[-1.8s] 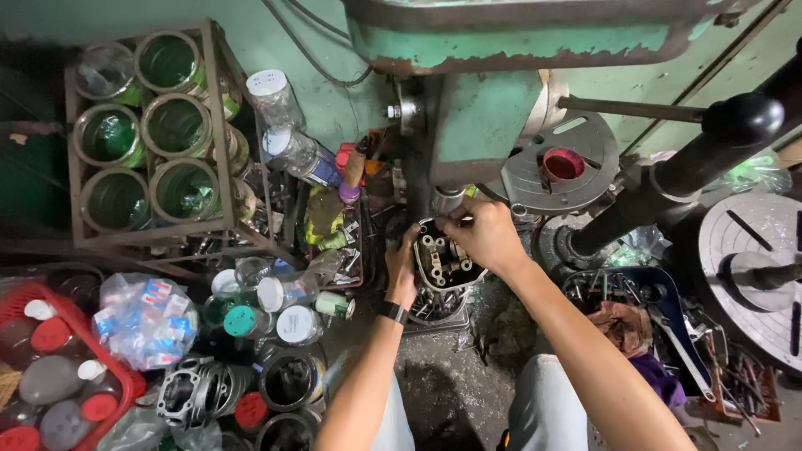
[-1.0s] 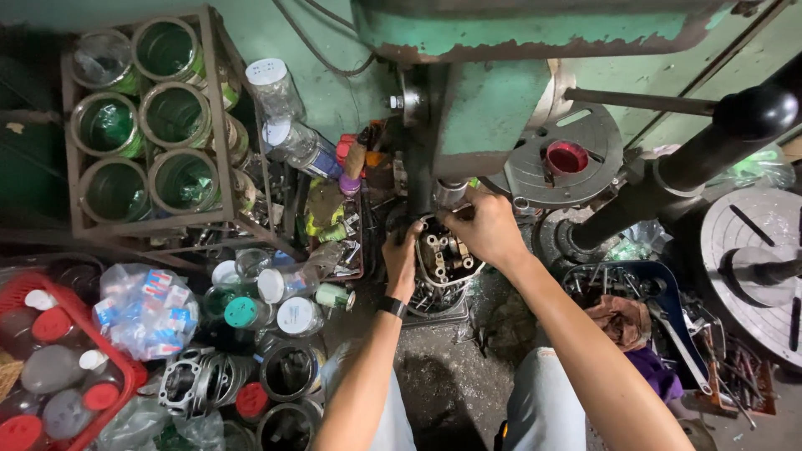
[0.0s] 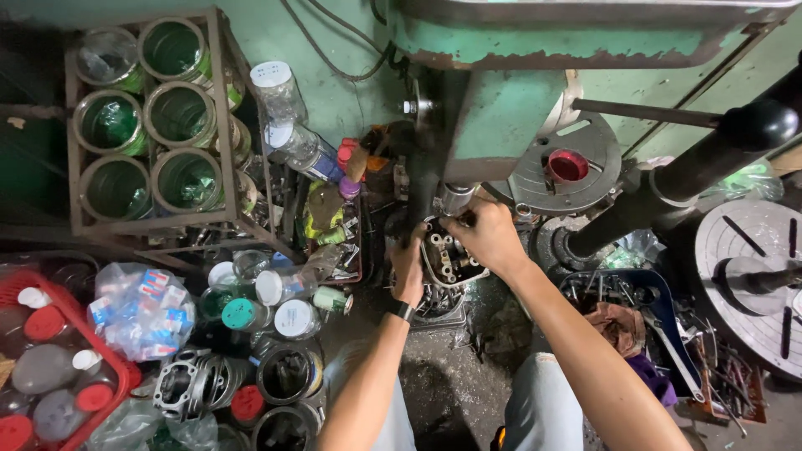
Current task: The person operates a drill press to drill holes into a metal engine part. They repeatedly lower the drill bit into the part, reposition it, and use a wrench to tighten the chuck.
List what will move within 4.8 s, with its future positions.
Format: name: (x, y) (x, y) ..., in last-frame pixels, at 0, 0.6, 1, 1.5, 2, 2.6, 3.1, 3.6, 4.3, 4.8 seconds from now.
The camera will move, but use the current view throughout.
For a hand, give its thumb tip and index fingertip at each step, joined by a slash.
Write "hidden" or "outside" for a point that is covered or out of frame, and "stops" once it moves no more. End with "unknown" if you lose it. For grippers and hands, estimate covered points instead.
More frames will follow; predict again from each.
metal engine cylinder head: (452, 253) (452, 253) (453, 252) (454, 252) (461, 252) (458, 245) (440, 261) (436, 258) (457, 262) (452, 263)
long steel combination wrench: hidden hidden hidden hidden hidden (568, 309) (332, 315) (360, 219) (382, 297) (516, 241)
left hand: (422, 231)/(419, 228) (421, 231)/(422, 233) (420, 229)/(419, 226) (423, 229)/(422, 224) (423, 232)/(425, 228) (422, 227)/(422, 226) (427, 265)/(428, 260) (392, 269)/(394, 268) (402, 247)/(400, 253) (414, 240)/(415, 239)
right hand: (446, 223)/(455, 210) (446, 223)/(457, 208) (444, 224)/(456, 207) (445, 221)/(456, 203) (499, 193)/(508, 190) (544, 296)/(533, 289) (345, 284)/(323, 308) (373, 209)/(351, 214) (397, 270)/(385, 260) (541, 247)/(519, 263)

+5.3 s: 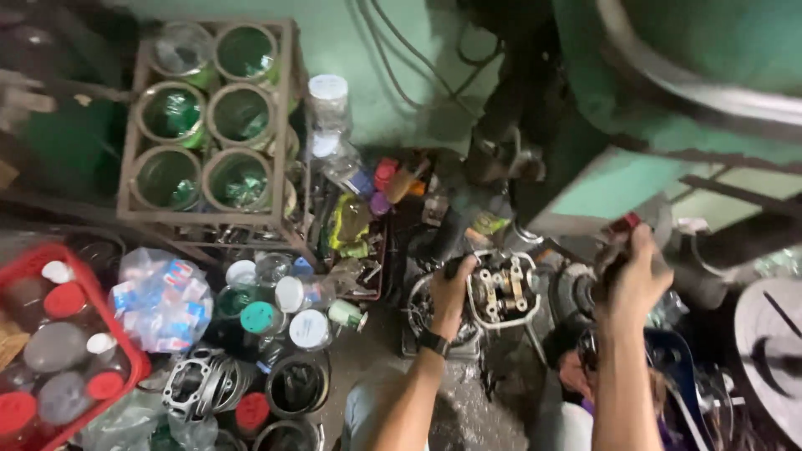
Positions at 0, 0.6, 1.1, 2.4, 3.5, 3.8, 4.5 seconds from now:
metal engine cylinder head: (504, 289) (502, 292) (507, 292) (512, 284) (497, 297) (482, 290) (482, 289)
long steel combination wrench: (614, 248) (532, 341) (585, 259) hidden hidden hidden hidden
left hand: (471, 263)/(467, 264) (469, 267)/(470, 271) (472, 269)/(471, 270) (479, 257)/(461, 247) (562, 225)/(562, 195) (627, 265)/(635, 239) (615, 248)/(620, 239)
right hand: (642, 228)/(621, 244) (533, 333)/(522, 325) (598, 240)/(586, 250) (547, 266)/(565, 246) (509, 303)/(524, 267) (502, 302)/(502, 276) (503, 300)/(497, 288)

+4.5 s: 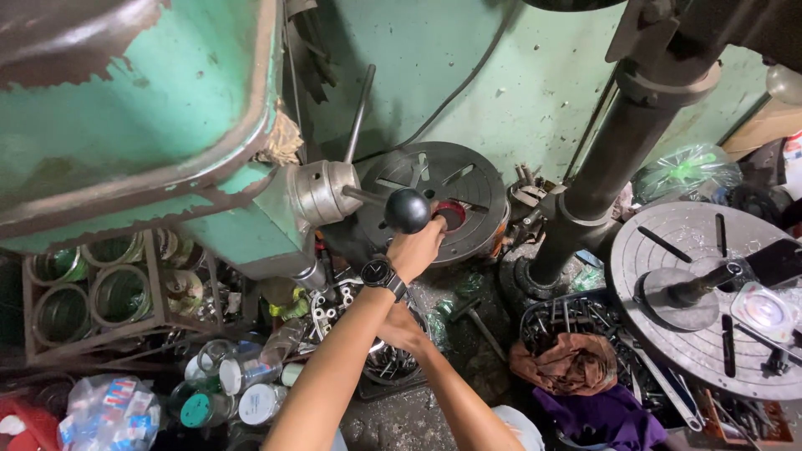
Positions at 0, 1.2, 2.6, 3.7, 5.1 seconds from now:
left hand: (441, 235)/(442, 226) (307, 301)/(337, 293) stops
right hand: (359, 317)/(364, 306) (342, 323)/(379, 283) (339, 319)/(366, 285) (339, 321)/(378, 281) (336, 317)/(363, 286)

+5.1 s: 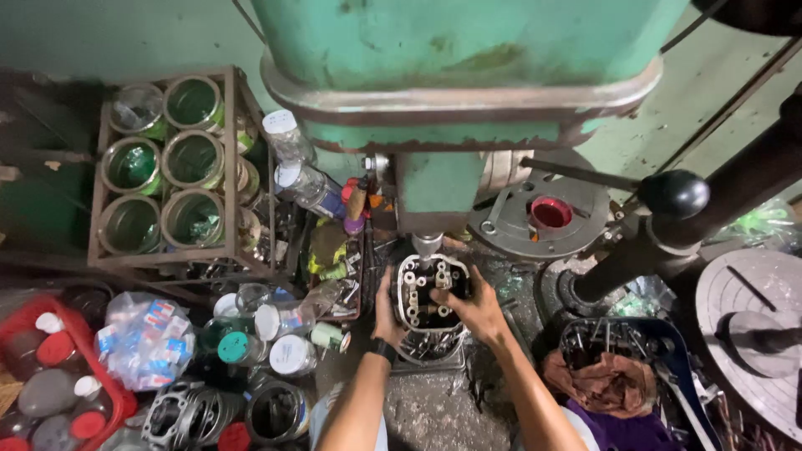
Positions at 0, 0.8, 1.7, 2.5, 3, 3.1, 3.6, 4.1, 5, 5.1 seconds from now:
right hand: (435, 294)/(454, 267) (435, 294)/(477, 266) (437, 293)/(452, 265) (442, 293)/(454, 272) (441, 292)/(459, 269) (440, 292)/(454, 271) (436, 296)/(459, 264) (435, 296)/(453, 268) (433, 298)/(468, 268) (434, 297)/(456, 269)

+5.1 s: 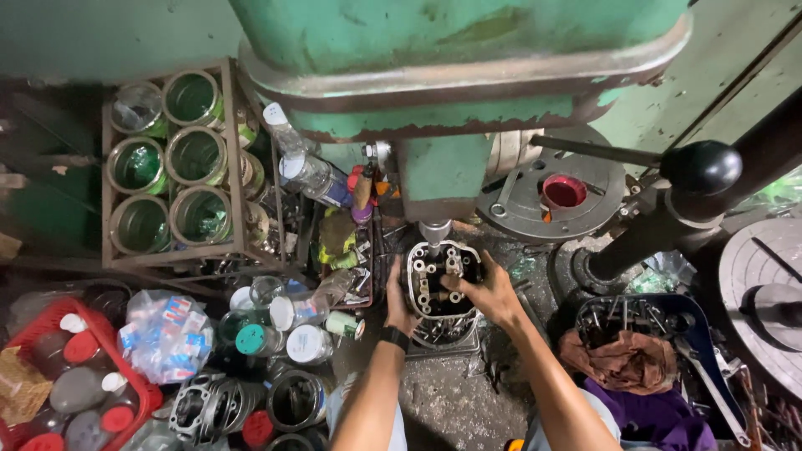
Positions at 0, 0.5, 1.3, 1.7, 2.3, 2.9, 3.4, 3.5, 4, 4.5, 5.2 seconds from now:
left hand: (396, 257)/(423, 255) (396, 258)/(423, 255) (398, 257)/(418, 254) (399, 255)/(423, 253) (397, 256)/(416, 254) (558, 219)/(565, 197) (553, 205)/(555, 198) (552, 204)/(554, 197) (407, 276)/(474, 268) (394, 245)/(415, 245) (391, 249)/(423, 246)
right hand: (445, 281)/(467, 251) (445, 280)/(468, 248) (449, 281)/(469, 247) (449, 282)/(477, 247) (455, 282)/(469, 247) (450, 280)/(456, 258) (456, 280)/(458, 267) (456, 281)/(458, 266) (445, 278)/(459, 255) (440, 273)/(463, 245) (442, 274)/(469, 244)

